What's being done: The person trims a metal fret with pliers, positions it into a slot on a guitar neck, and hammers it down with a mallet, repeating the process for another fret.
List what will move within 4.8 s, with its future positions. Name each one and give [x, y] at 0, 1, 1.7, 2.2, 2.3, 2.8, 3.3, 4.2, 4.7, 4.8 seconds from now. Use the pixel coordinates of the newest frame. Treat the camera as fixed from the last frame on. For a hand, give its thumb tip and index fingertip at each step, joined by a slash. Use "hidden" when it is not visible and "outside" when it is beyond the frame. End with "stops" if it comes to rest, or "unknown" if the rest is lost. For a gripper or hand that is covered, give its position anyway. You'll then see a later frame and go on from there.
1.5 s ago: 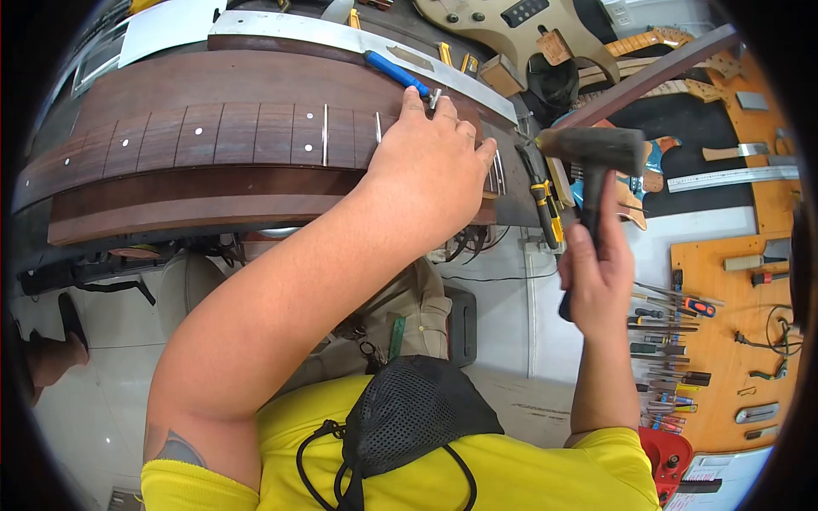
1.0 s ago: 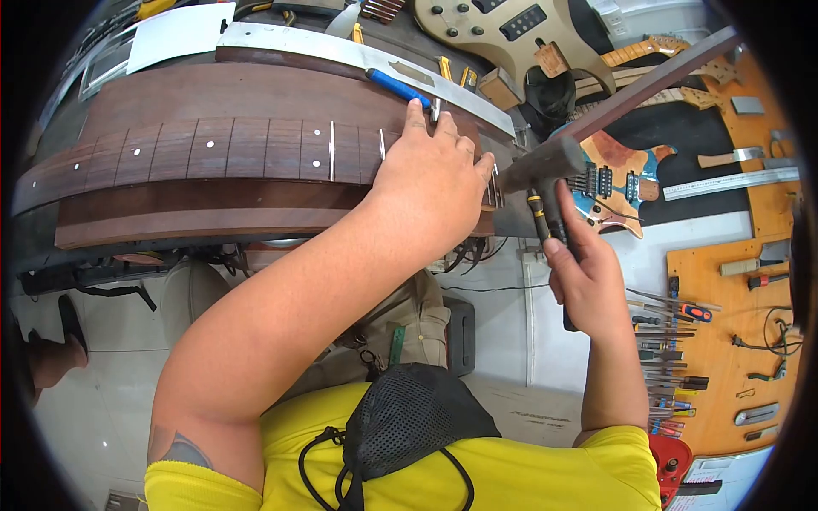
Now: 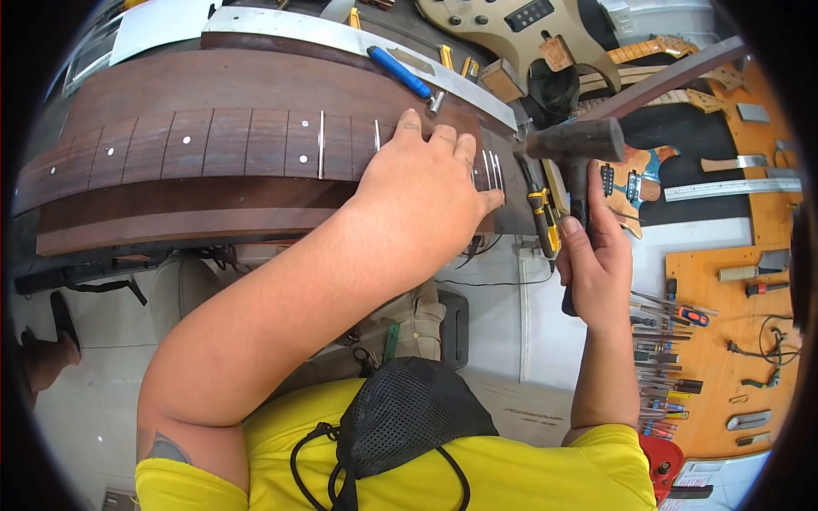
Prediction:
black rubber mallet: [576, 162] [578, 155] [561, 171] [570, 175] [574, 177] [566, 189] [545, 210] [549, 190] [543, 181] [564, 168]
left hand: [457, 198]/[486, 185] [452, 204]/[483, 186] [455, 194]/[481, 158] [467, 192]/[478, 142] stops
right hand: [553, 227]/[567, 170] [567, 211]/[580, 154] [558, 226]/[569, 174] [564, 231]/[574, 182] [553, 235]/[566, 186] [562, 242]/[577, 192] [547, 265]/[564, 214] [554, 247]/[563, 196] [553, 232]/[558, 182] [562, 223]/[569, 173]

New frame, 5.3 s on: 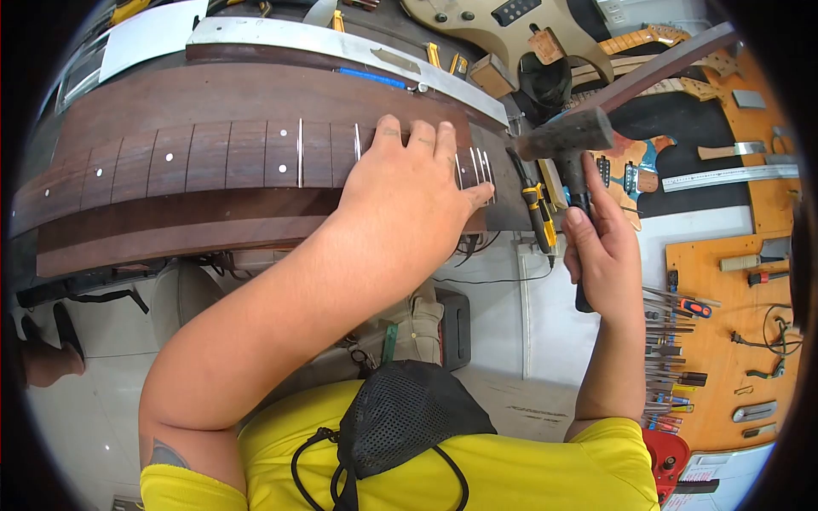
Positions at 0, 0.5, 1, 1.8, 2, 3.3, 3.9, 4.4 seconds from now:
black rubber mallet: [569, 156] [550, 153] [538, 153] [518, 184] stops
yellow and black pliers: [536, 202] [536, 202] [536, 202] [536, 202] [536, 202] [538, 196] [553, 306] [490, 366]
metal fret wire: hidden hidden hidden hidden hidden hidden [455, 361] [498, 388]
left hand: [446, 193]/[483, 170] [443, 198]/[477, 181] [442, 196]/[477, 180] [171, 26]/outside unknown
right hand: [567, 210]/[576, 158] [554, 203]/[557, 151] [545, 202]/[545, 154] [539, 221]/[550, 201] [524, 258]/[530, 240] [538, 209]/[547, 203] [524, 346]/[535, 338] [477, 423]/[485, 418]

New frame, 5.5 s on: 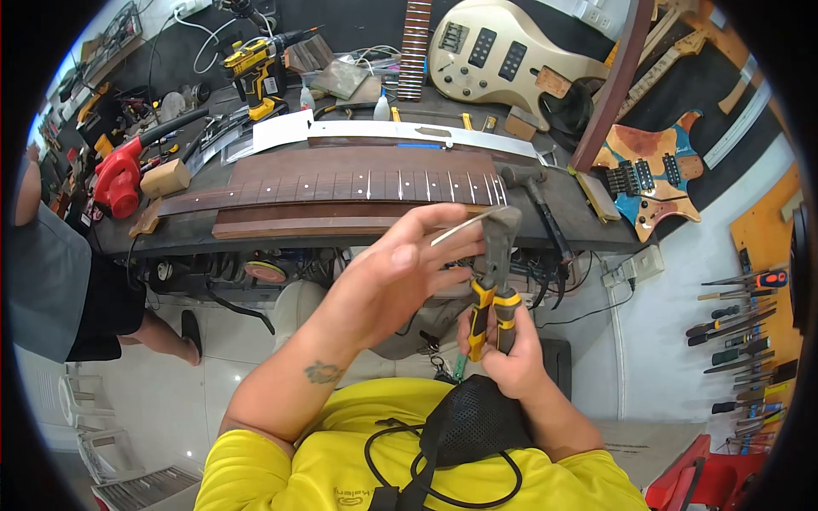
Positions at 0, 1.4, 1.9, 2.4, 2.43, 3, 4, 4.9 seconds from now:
yellow and black pliers: [495, 284] [467, 301] [461, 313] [457, 285] [457, 283] [472, 270] [467, 284] [449, 288]
metal fret wire: [460, 226] hidden hidden hidden hidden [410, 209] [438, 230] [402, 261]
left hand: [411, 238]/[469, 206] [454, 267]/[465, 243] [461, 259]/[470, 239] [443, 210]/[456, 181] [438, 199]/[453, 170] [396, 217]/[392, 206] [402, 244]/[420, 227] [385, 279]/[461, 259]
right hand: [478, 349]/[475, 296] [468, 379]/[431, 334] [468, 392]/[420, 352] [466, 372]/[416, 330] [467, 370]/[416, 326] [467, 349]/[451, 290] [468, 344]/[461, 291] [451, 367]/[429, 314]

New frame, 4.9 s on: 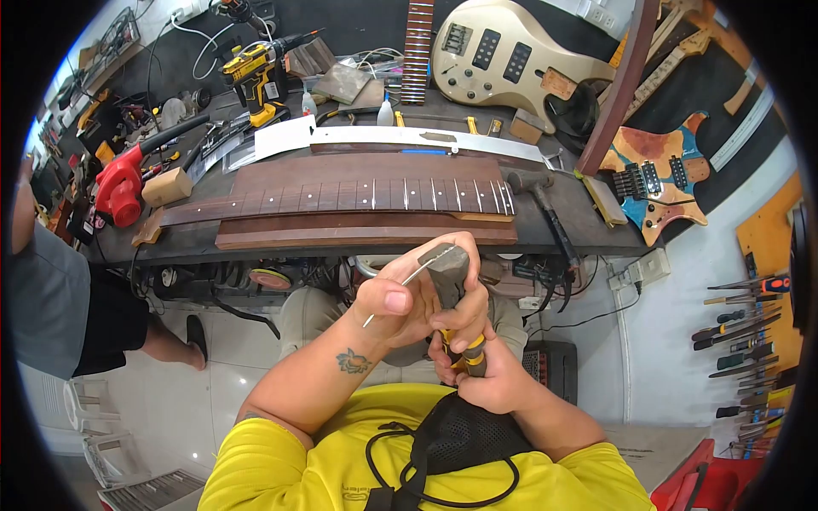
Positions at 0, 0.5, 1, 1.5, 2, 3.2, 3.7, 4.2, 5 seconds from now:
yellow and black pliers: [458, 307] [461, 309] [457, 310] [459, 311] [454, 315] [446, 308] [446, 310] [436, 321] [443, 319]
metal fret wire: [409, 277] [407, 271] [411, 271] [407, 280] [416, 272] [407, 246] [414, 253] [408, 261] [398, 279]
left hand: [393, 303]/[470, 277] [374, 213]/[437, 234] [377, 272]/[379, 297] [373, 267]/[391, 280] [371, 311]/[469, 251] [382, 254]/[389, 247] [387, 266]/[403, 250] [384, 282]/[397, 259] [369, 257]/[403, 224]
right hand: [458, 379]/[436, 327] [456, 371]/[436, 332] [466, 365]/[444, 304] [467, 370]/[444, 323] [454, 378]/[430, 339] [457, 369]/[435, 294] [463, 369]/[442, 294] [458, 379]/[434, 291] [451, 370]/[428, 326]

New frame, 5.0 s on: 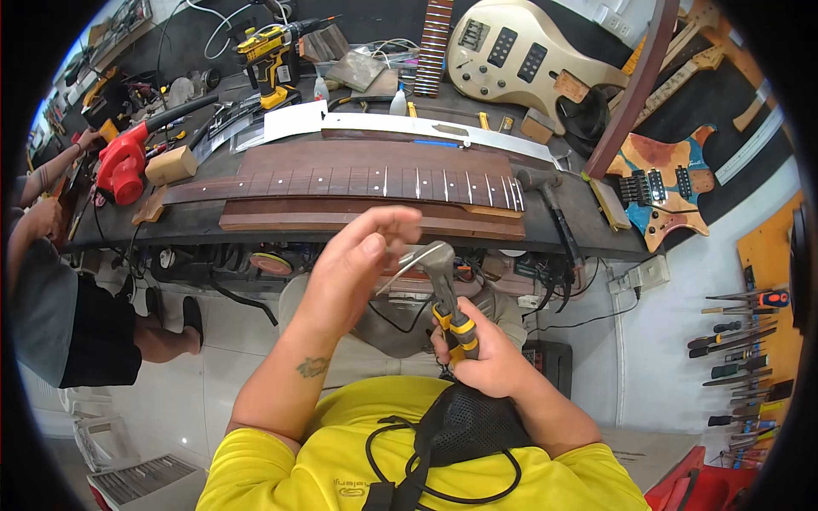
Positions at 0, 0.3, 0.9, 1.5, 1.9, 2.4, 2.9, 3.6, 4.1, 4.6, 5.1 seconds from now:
yellow and black pliers: [450, 310] [450, 308] [451, 311] [452, 319] [595, 215] [572, 228] stops
metal fret wire: [406, 268] [418, 257] [424, 264] [410, 290] [405, 295] [469, 266] [480, 221] [504, 188] [499, 189] stops
left hand: [387, 241]/[419, 212] [371, 271]/[472, 269] [386, 291]/[462, 289] [384, 290]/[398, 309] [393, 297]/[410, 302] [461, 259]/[472, 263] [460, 241]/[477, 239] [438, 272]/[454, 268] [428, 266]/[450, 265] [422, 263]/[446, 263] [417, 265]/[448, 266]
right hand: [456, 362]/[435, 317] [449, 362]/[431, 332] [449, 372]/[434, 343] [475, 352]/[463, 302] [580, 240]/[599, 226] [498, 282]/[504, 224] [486, 247]/[480, 183] [500, 213]/[494, 172] stops

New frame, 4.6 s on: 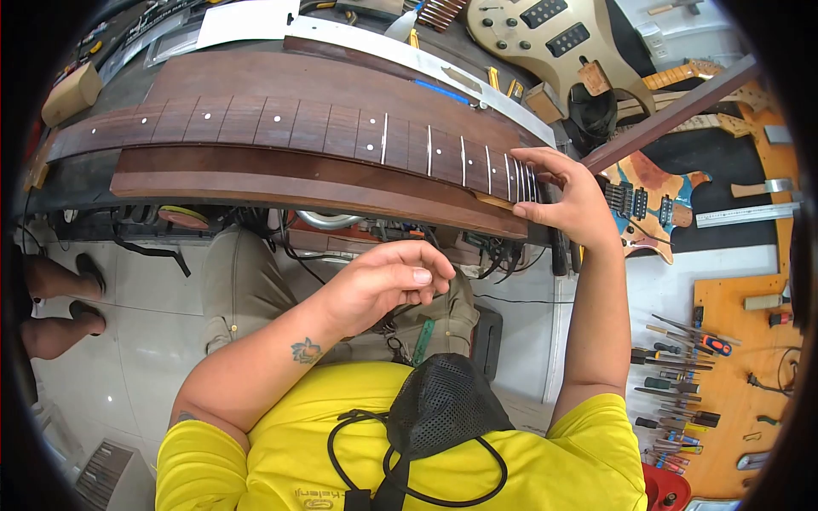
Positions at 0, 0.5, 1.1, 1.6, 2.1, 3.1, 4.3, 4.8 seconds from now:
black rubber mallet: [559, 249] [559, 249] [559, 249] [559, 249] [559, 249] [559, 249] [570, 162] [567, 159]
left hand: [423, 272]/[447, 269] [420, 277]/[449, 273] [429, 288]/[450, 280] [446, 350]/[454, 326] [442, 364]/[458, 341] [475, 189]/[508, 169] stops
right hand: [517, 212]/[511, 153] [519, 211]/[512, 150] [515, 214]/[511, 150] [514, 214]/[509, 149] [524, 208]/[512, 148] [532, 202]/[518, 155] [575, 229]/[583, 178] [569, 229]/[578, 177]

